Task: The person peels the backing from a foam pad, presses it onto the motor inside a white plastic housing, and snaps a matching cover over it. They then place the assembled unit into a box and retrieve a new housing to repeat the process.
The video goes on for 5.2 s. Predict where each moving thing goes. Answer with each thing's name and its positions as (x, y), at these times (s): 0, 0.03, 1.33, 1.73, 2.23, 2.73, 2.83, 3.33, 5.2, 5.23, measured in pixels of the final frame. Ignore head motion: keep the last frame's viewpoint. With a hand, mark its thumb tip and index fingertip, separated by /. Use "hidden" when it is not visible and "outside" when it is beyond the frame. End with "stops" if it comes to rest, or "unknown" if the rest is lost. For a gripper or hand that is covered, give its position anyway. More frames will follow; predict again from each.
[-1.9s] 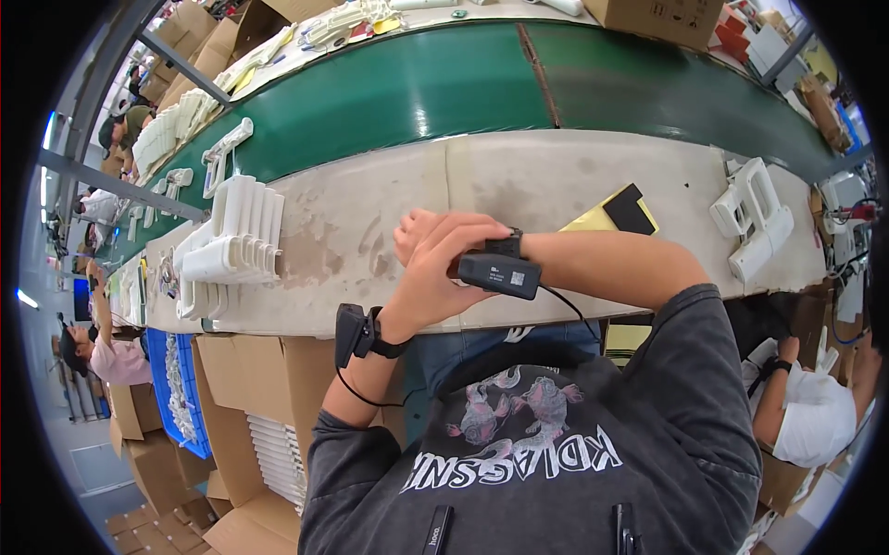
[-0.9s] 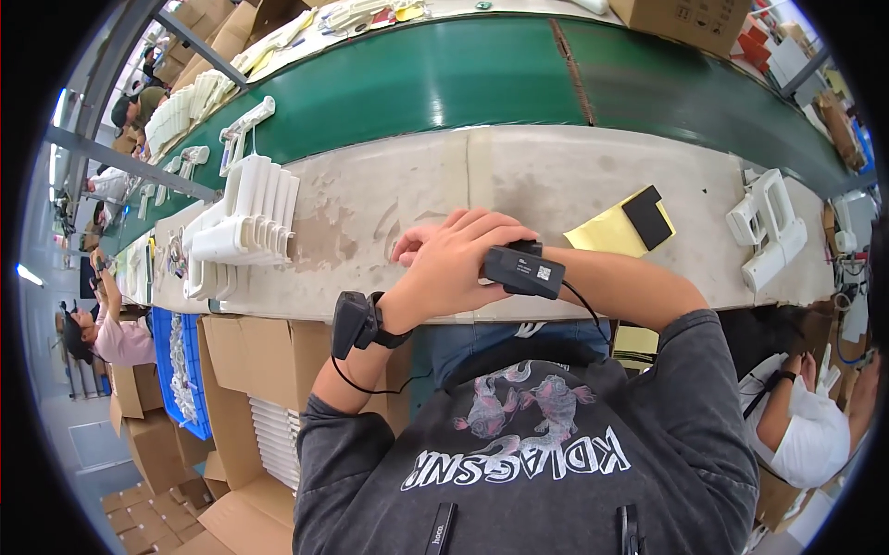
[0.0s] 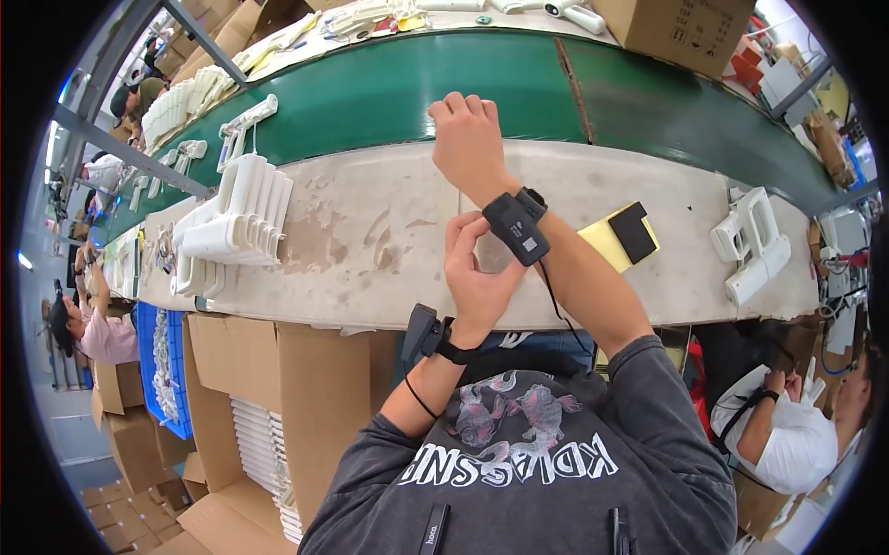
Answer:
left hand: (525, 248)/(497, 215) (525, 249)/(498, 217) (528, 222)/(481, 180) (529, 225)/(489, 180) (520, 250)/(501, 196) (528, 250)/(486, 197) (532, 259)/(495, 207) (544, 285)/(531, 249) (444, 269)/(443, 257) (444, 271)/(443, 260)
right hand: (446, 125)/(436, 116) (447, 122)/(437, 113) (450, 146)/(454, 140) (444, 134)/(438, 122) (420, 92)/(406, 92) (458, 63)/(445, 59) (470, 60)/(456, 55) (474, 61)/(441, 49) (408, 156)/(405, 155) (419, 163)/(416, 163)

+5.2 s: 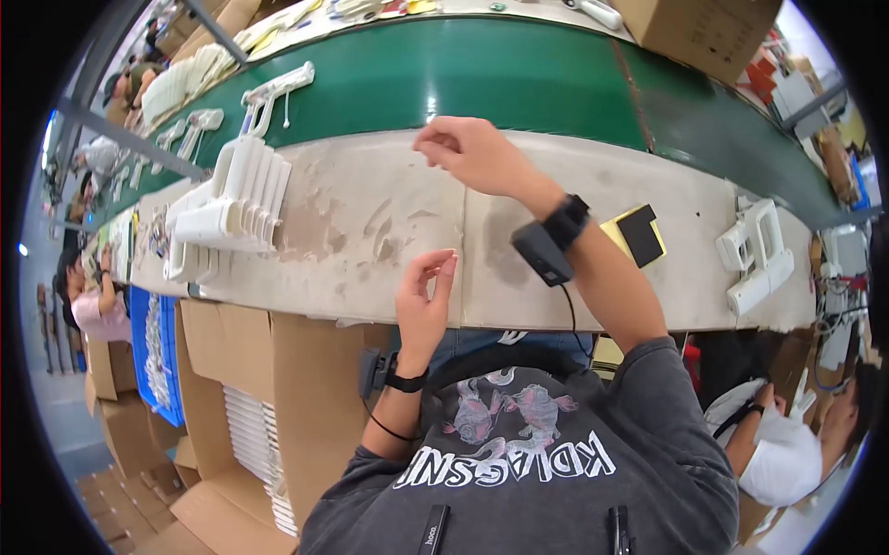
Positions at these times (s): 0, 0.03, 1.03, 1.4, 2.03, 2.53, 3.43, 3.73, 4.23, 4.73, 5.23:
left hand: (448, 264)/(447, 252) (447, 267)/(447, 255) (443, 200)/(435, 193) (426, 185)/(410, 172) (428, 126)/(418, 117) (404, 131)/(398, 124) (426, 116)/(431, 123) (401, 72)/(414, 67) (398, 46)/(410, 33) outside (401, 6)/(442, 13)
right hand: (416, 145)/(412, 144) (427, 154)/(424, 153) (395, 327)/(391, 230) (384, 270)/(410, 184) (379, 256)/(390, 189) (385, 254)/(371, 181) (387, 244)/(391, 195) (383, 240)/(378, 213) (431, 238)/(447, 208) (461, 229)/(492, 176) (457, 227)/(477, 182)

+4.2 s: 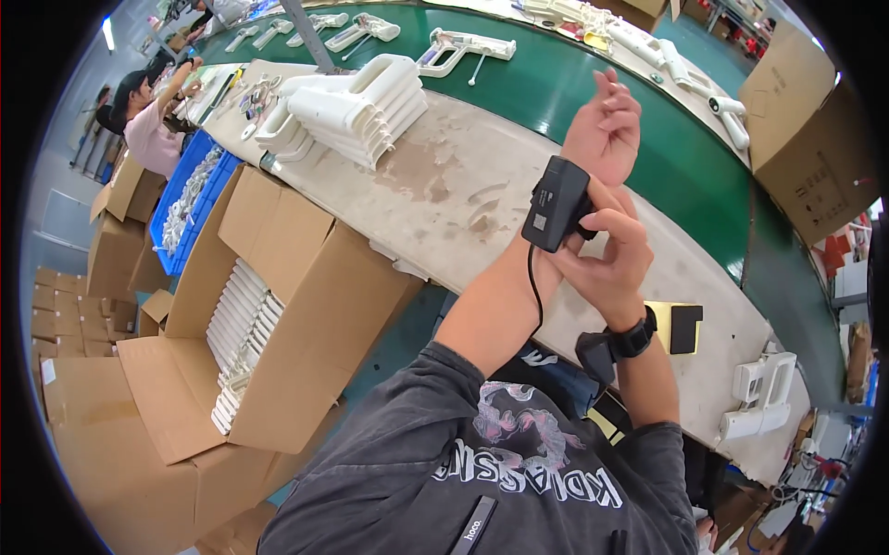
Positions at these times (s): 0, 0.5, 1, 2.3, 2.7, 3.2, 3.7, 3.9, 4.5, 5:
left hand: (598, 71)/(613, 67) (620, 17)/(659, 37) (632, 48)/(656, 73) (571, 27)/(600, 56) (585, 63)/(604, 94) (582, 111)/(578, 123) (600, 144)/(595, 144) (616, 155)/(613, 158) (586, 131)/(575, 134) (573, 159)/(567, 159)
right hand: (551, 232)/(590, 215) (587, 237)/(645, 211) (573, 236)/(616, 210) (524, 227)/(552, 192) (525, 236)/(533, 203) (529, 249)/(532, 211) (524, 247)/(508, 234) (522, 248)/(500, 241) (507, 249)/(493, 240) (491, 261)/(502, 242)

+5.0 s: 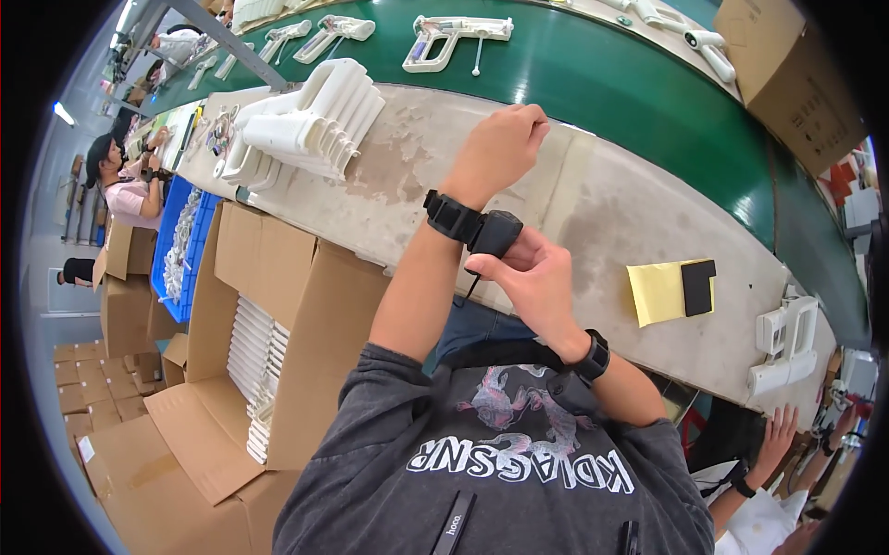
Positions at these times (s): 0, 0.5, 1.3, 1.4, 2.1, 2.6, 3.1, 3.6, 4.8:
left hand: (545, 126)/(539, 127) (531, 172)/(532, 175) (601, 275)/(585, 241) (598, 271)/(580, 238) (584, 257)/(547, 217) (572, 243)/(530, 207) (569, 250)/(532, 218) (555, 266)/(532, 223) (582, 282)/(573, 244)
right hand: (471, 260)/(482, 234) (591, 182)/(575, 180) (574, 105)/(568, 110) (567, 104)/(563, 109) (537, 108)/(541, 111) (527, 123)/(531, 122) (499, 141)/(506, 143) (466, 146)/(466, 148) (513, 111)/(506, 114)

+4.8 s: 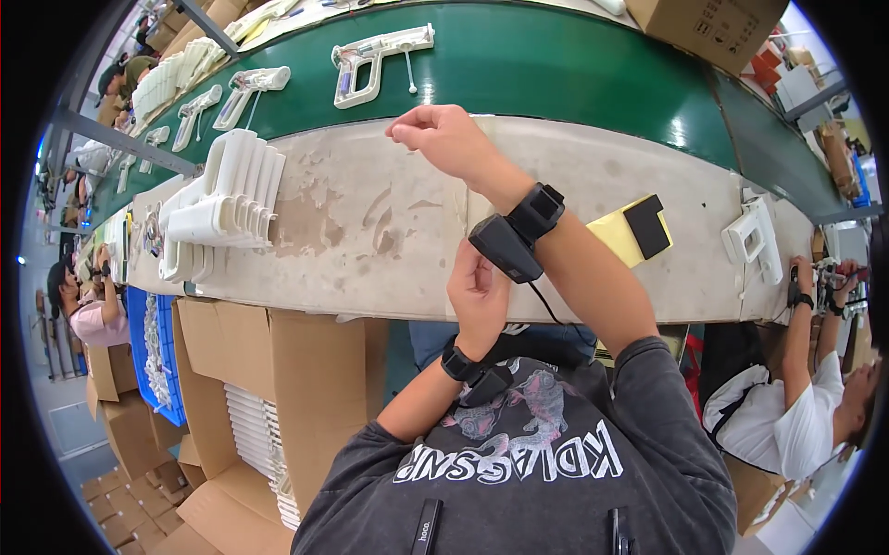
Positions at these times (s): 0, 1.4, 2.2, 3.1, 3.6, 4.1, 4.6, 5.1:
yellow backing sheet with black foam pads: (629, 233) (629, 233) (629, 233) (610, 236) (635, 223) (629, 234) (532, 266) (443, 305)
white plastic housing with motor: (379, 53) (379, 53) (379, 53) (410, 47) (461, 125) (504, 185) (514, 198) (514, 198)
small black foam pad: hidden hidden hidden hidden hidden hidden (505, 222) (445, 262)
left hand: (522, 268)/(499, 234) (437, 217)/(438, 211) (405, 206)/(406, 198) (411, 83)/(358, 64) (446, 189)/(388, 151) (489, 251)/(443, 195) (503, 283)/(497, 233) (459, 310)/(446, 284)
right hand: (396, 125)/(393, 130) (689, 237)/(683, 233) (676, 223)/(673, 220) (638, 247)/(660, 218) (654, 231)/(657, 225) (664, 249)/(667, 225) (546, 305)/(519, 233) (459, 272)/(442, 244)

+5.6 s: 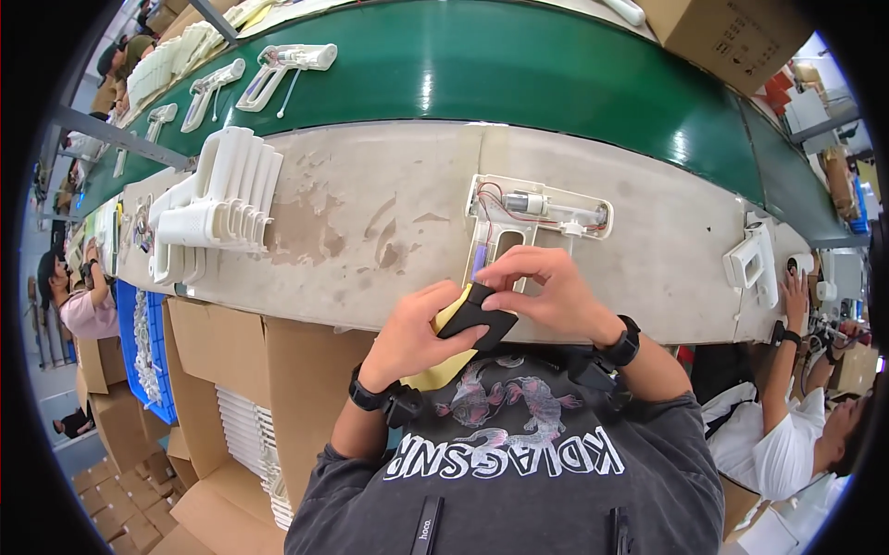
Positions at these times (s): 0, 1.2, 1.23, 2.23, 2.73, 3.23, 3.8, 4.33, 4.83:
yellow backing sheet with black foam pads: (461, 334) (446, 317) (447, 316) (394, 321) (387, 292) (397, 233) stops
white plastic cover: (196, 211) (196, 211) (196, 211) (196, 211) (196, 211) (184, 218) (264, 158) (520, 211) (525, 211)
small black foam pad: (482, 293) (516, 200) (518, 200) (527, 201) (527, 201) (527, 201) (527, 201) hidden hidden
left hand: (477, 331)/(467, 308) (451, 280)/(450, 268) (451, 278)/(450, 267) (373, 286)/(374, 272) (355, 242)/(365, 236) (233, 165)/(205, 158) (249, 220)/(255, 158) (456, 278)/(476, 274) (468, 272)/(491, 265)
right hand: (492, 308)/(478, 278) (528, 226)/(523, 204) (522, 236)/(516, 214) (505, 271)/(482, 262) (522, 256)/(492, 244) (605, 253)/(593, 243) (631, 258)/(626, 237) (596, 243)/(596, 187) (596, 235)/(600, 191)

